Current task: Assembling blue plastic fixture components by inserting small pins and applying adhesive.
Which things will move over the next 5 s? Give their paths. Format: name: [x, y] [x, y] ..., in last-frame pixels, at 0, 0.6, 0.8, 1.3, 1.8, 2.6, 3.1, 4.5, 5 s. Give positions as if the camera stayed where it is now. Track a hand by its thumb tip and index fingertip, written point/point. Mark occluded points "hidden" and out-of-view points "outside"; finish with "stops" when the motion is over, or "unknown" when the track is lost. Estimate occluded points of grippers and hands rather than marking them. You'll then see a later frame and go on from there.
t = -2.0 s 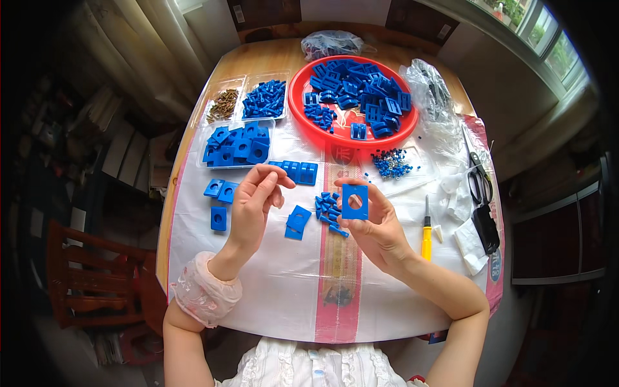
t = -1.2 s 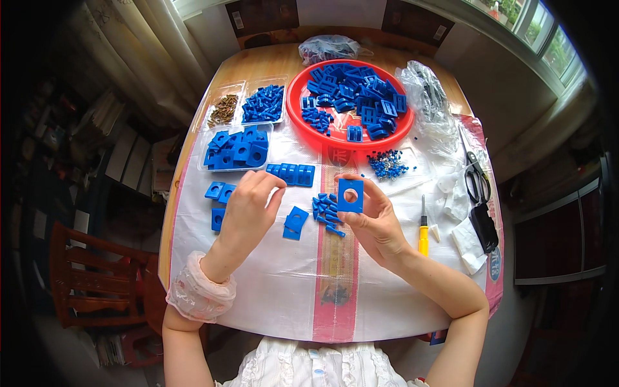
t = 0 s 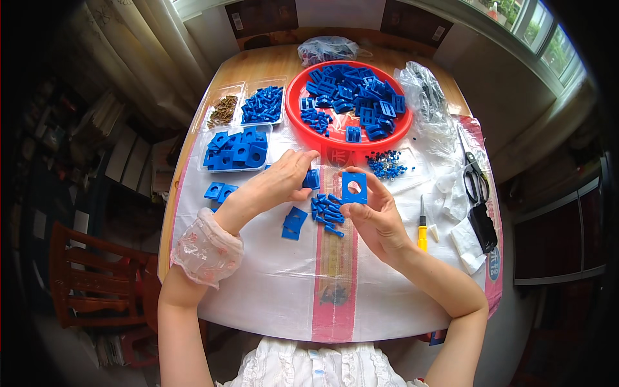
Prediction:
blue plate with round hole: [354, 188] [355, 188] [354, 187] [354, 187] [351, 187] [341, 198] [328, 222] [317, 230] [315, 237]
blue slotted ribbed block: [310, 179] [304, 199] [296, 212] [317, 242] [304, 235] [302, 223] [279, 212] [283, 230] [281, 228]
left hand: [305, 190]/[318, 154] [299, 205]/[310, 175] [282, 203]/[311, 196] [306, 219]/[336, 228] [303, 224]/[318, 232] [303, 217]/[317, 205] [298, 219]/[301, 214] [318, 245]/[312, 226] [313, 248]/[314, 233]
right hand: [350, 209]/[347, 168] [353, 208]/[350, 166] [351, 208]/[348, 168] [352, 206]/[347, 168] [350, 206]/[345, 170] [338, 221]/[334, 182] [323, 242]/[323, 205] [326, 241]/[317, 217] [322, 251]/[314, 224]

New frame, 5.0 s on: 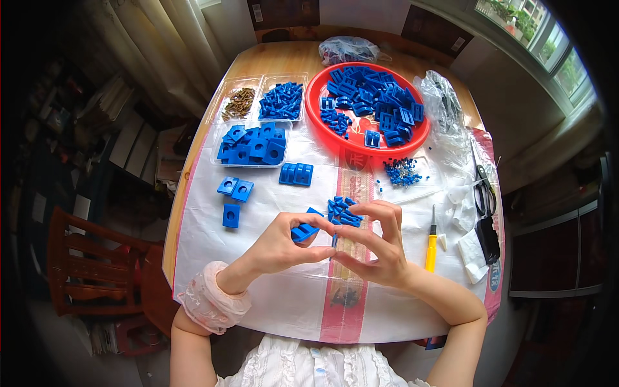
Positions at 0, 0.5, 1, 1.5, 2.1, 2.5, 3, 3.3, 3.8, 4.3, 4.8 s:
blue plate with round hole: [335, 241] [336, 250] [355, 225] [375, 215] [377, 213] [378, 211] [365, 221] [352, 234] [348, 238] stops
blue slotted ribbed block: [304, 231] [307, 233] [309, 215] [331, 228] [331, 231] [330, 230] [332, 223] [336, 231] [337, 239] stops
left hand: [332, 252]/[333, 236] [333, 251]/[337, 240] [303, 199]/[325, 214] [321, 230]/[340, 214] [336, 243]/[329, 221] [337, 244]/[325, 224] [321, 218]/[340, 216] [325, 225]/[347, 225] [331, 233]/[350, 232] [332, 235]/[351, 234] [333, 236]/[352, 237]
right hand: [339, 254]/[337, 228] [338, 263]/[339, 232] [355, 239]/[363, 208] [374, 229]/[384, 198] unknown

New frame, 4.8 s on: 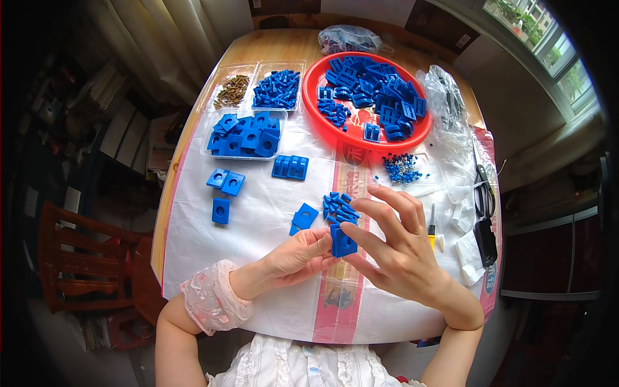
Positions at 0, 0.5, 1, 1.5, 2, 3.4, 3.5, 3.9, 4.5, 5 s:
blue plate with round hole: [345, 240] [350, 243] [356, 245] [355, 247] stops
left hand: [329, 235]/[348, 235] [335, 237]/[356, 238] [339, 239]/[359, 233] stops
right hand: [359, 260]/[355, 229] [365, 260]/[361, 235] [369, 263]/[364, 235] [369, 264]/[361, 235] [369, 265]/[360, 237] [371, 261]/[368, 240] stops

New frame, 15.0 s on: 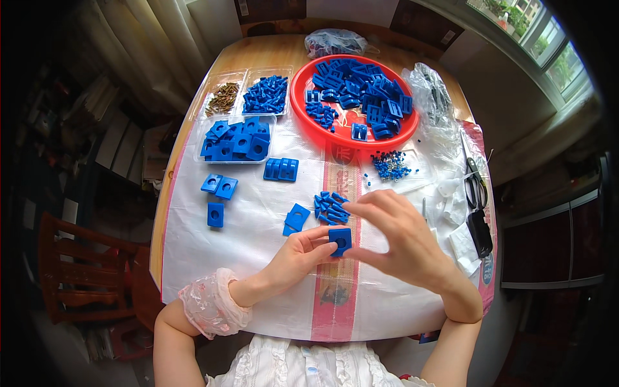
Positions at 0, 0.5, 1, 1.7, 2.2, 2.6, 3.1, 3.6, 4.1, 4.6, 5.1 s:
blue plate with round hole: [340, 242] [341, 243] [345, 249] [348, 254] stops
left hand: [335, 245]/[345, 230] [335, 245]/[349, 229] [338, 252]/[352, 234] [342, 258]/[355, 241] [340, 259]/[353, 243] [340, 260]/[353, 243] [341, 259]/[355, 242] [343, 259]/[357, 238] [341, 259]/[354, 235] [341, 257]/[355, 238] [339, 254]/[354, 242]
right hand: [356, 245]/[356, 212] [362, 222]/[354, 207] [354, 250]/[354, 232] [355, 249]/[356, 239] [354, 250]/[357, 242] [354, 251]/[357, 243] [354, 252]/[356, 243] [353, 254]/[351, 248] [353, 254]/[351, 247] [353, 259]/[353, 256] [354, 254]/[354, 253]

